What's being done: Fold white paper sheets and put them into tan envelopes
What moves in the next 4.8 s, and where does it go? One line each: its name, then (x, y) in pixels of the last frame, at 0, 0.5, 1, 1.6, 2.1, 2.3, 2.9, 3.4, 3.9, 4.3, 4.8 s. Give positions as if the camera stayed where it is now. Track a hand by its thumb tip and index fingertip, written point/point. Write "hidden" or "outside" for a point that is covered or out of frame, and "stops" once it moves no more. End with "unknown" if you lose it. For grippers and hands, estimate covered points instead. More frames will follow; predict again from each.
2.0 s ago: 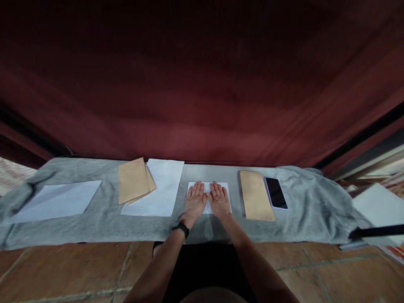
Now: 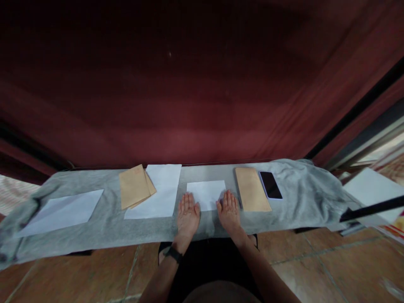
folded white paper sheet: (206, 195) (206, 195) (206, 195) (202, 179) (207, 195) stops
left hand: (196, 205)/(192, 194) (201, 194)/(200, 185) (192, 197)/(187, 190) (192, 188)/(190, 184) unknown
right hand: (217, 203)/(223, 192) (208, 190)/(210, 182) (217, 190)/(222, 182) (210, 192)/(207, 183) (224, 198)/(225, 193) (228, 205)/(229, 196) (209, 207)/(209, 196) (219, 206)/(225, 195) (207, 195)/(206, 187) (213, 191)/(217, 183) (218, 193)/(224, 184)

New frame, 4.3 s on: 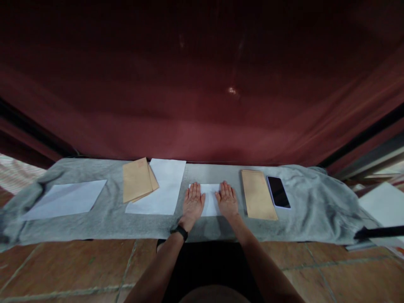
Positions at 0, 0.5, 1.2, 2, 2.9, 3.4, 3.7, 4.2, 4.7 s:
folded white paper sheet: (210, 199) (211, 199) (210, 198) (210, 200) (211, 199) (209, 203) (206, 209) (207, 205) (209, 200)
left hand: (203, 196)/(200, 186) (198, 197)/(192, 187) (214, 224)/(213, 207) (209, 228)/(208, 209) (201, 192)/(203, 184) (199, 192)/(200, 189) (196, 198)/(194, 198) (197, 211)/(192, 210) (194, 210)/(194, 204)
right hand: (217, 193)/(221, 184) (222, 195)/(228, 186) (216, 210)/(217, 198) (223, 218)/(230, 204) (220, 226)/(224, 211) (221, 225)/(225, 210) (223, 222)/(225, 207) (225, 226)/(215, 210) (223, 218)/(217, 212)

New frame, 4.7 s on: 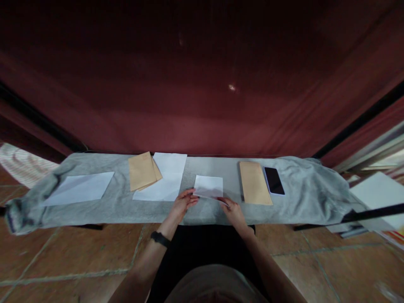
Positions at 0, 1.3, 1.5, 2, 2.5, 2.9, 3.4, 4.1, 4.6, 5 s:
left hand: (195, 197)/(195, 192) (210, 198)/(209, 186) (211, 200)/(205, 186) (212, 201)/(205, 187) (213, 194)/(213, 185) (219, 189)/(218, 181) (204, 189)/(202, 179) (205, 190)/(201, 180) (207, 191)/(204, 182) (215, 206)/(216, 193)
right hand: (222, 204)/(216, 199) (214, 196)/(215, 186) (218, 197)/(220, 186) (217, 194)/(219, 184) (218, 192)/(219, 182) (221, 192)/(219, 183) (220, 191)/(220, 183) (214, 189)/(218, 180) (219, 191)/(222, 181) (222, 191)/(222, 182)

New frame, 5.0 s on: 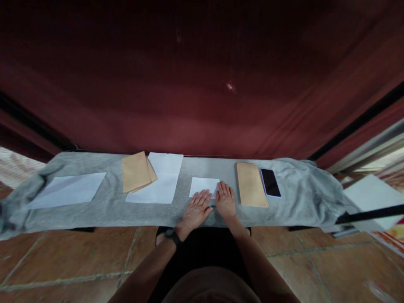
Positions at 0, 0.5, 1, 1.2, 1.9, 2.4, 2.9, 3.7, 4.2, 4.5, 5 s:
folded white paper sheet: (205, 188) (205, 187) (204, 187) (205, 186) (204, 187) (209, 173) (206, 193) stops
left hand: (212, 209)/(212, 195) (208, 208)/(207, 195) (218, 191)/(219, 183) (219, 190)/(220, 182) (215, 200)/(220, 190) (205, 179)/(208, 177) (194, 198)/(192, 198) (199, 201)/(199, 196) (206, 202)/(204, 190) (208, 203)/(207, 191) (207, 203)/(208, 191)
right hand: (219, 193)/(219, 184) (216, 202)/(216, 191) (220, 202)/(217, 193) (221, 203)/(217, 194) (227, 202)/(224, 190) (228, 199)/(226, 189) unknown

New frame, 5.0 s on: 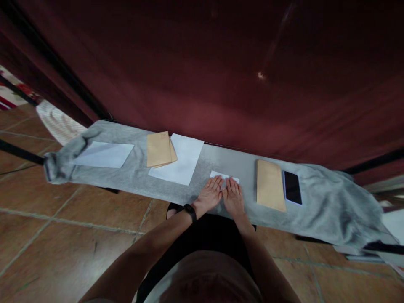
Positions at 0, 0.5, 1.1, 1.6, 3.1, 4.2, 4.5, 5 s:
left hand: (220, 192)/(222, 181) (221, 185)/(220, 174) (213, 199)/(216, 188) (213, 199)/(214, 190) (219, 189)/(216, 176) (226, 209)/(230, 193) (222, 206)/(226, 191) (216, 198)/(218, 184)
right hand: (224, 190)/(226, 180) (227, 189)/(230, 180) (222, 186)/(226, 178) (209, 184)/(206, 178) (228, 192)/(234, 182) (232, 196)/(236, 186) stops

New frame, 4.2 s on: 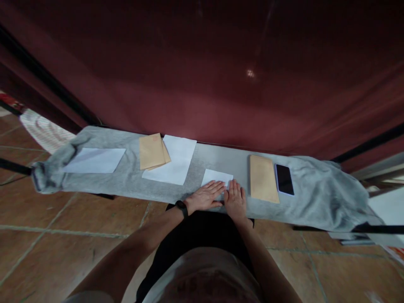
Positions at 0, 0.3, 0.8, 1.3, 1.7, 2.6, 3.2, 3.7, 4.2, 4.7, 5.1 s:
left hand: (221, 206)/(225, 190) (218, 203)/(221, 188) (211, 195)/(213, 181) (210, 192)/(211, 180) (220, 189)/(222, 180) (206, 190)/(209, 182) (210, 178)/(213, 171) (210, 185)/(209, 181) (201, 180)/(202, 169) (223, 198)/(225, 186) (223, 204)/(222, 187)
right hand: (227, 193)/(230, 182) (227, 193)/(231, 182) (229, 194)/(233, 183) (221, 194)/(226, 183) (223, 194)/(227, 183) (223, 194)/(227, 183) (222, 184)/(218, 178) (229, 180)/(226, 178) (230, 189)/(230, 182) (222, 189)/(220, 180) (225, 190)/(225, 181)

